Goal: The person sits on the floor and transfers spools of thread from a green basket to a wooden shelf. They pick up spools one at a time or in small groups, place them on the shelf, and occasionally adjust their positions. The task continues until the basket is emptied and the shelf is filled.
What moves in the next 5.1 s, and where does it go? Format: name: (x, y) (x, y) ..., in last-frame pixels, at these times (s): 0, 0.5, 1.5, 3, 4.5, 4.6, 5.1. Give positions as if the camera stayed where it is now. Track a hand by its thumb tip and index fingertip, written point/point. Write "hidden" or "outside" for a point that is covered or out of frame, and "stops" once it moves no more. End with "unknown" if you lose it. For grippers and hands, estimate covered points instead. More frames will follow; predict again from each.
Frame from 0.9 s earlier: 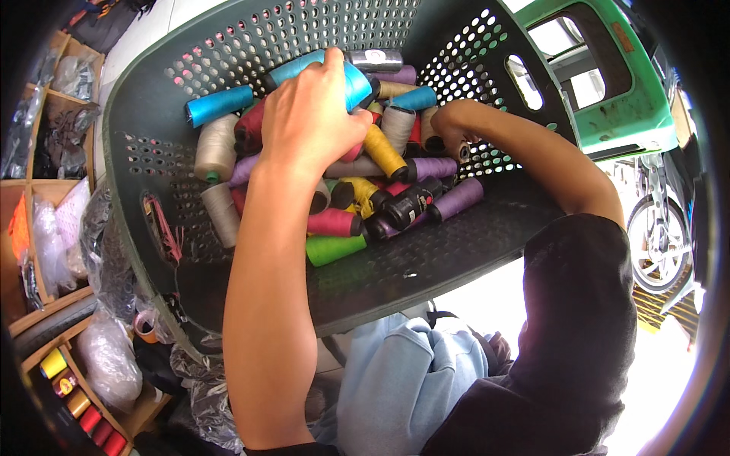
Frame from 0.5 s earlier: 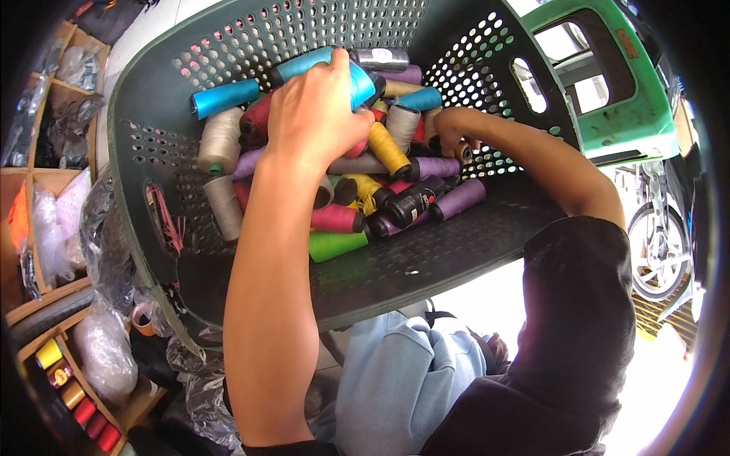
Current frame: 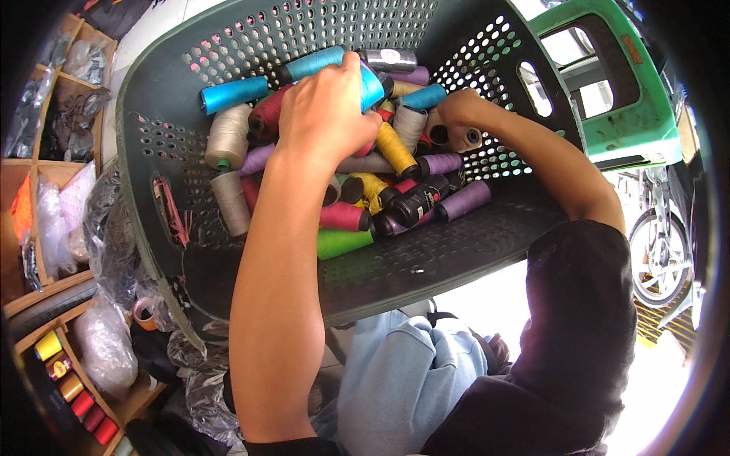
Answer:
bright blue thread spool: (368, 89) (377, 91) (371, 98) (355, 95) outside outside hidden
tan thread spool: (464, 136) (463, 127) (421, 76) (394, 25) (158, 437) (171, 452) hidden
left hand: (364, 114)/(347, 71) (368, 115)/(355, 67) (365, 122)/(350, 77) (387, 65)/(329, 63) outside/(200, 450) outside unknown
right hand: (464, 143)/(455, 128) (459, 118)/(465, 110) (405, 62)/(439, 52) (401, 42)/(411, 11) (165, 453)/(144, 436) outside/(158, 452) unknown

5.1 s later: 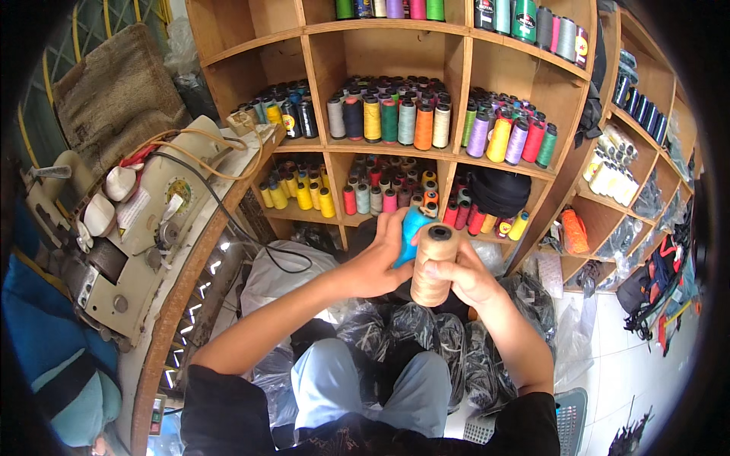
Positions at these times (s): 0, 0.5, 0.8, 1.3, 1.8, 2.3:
bright blue thread spool: (411, 236) (481, 171) (472, 71) outside outside (401, 5)
tan thread spool: (433, 266) (503, 185) (499, 76) outside outside outside
left hand: (415, 268)/(409, 209) (161, 169)/(157, 147) (91, 251)/(83, 242) (255, 76)/(247, 66) outside (409, 11)/outside
right hand: (427, 266)/(417, 241) (481, 175)/(491, 156) (476, 60)/(488, 49) outside outside outside

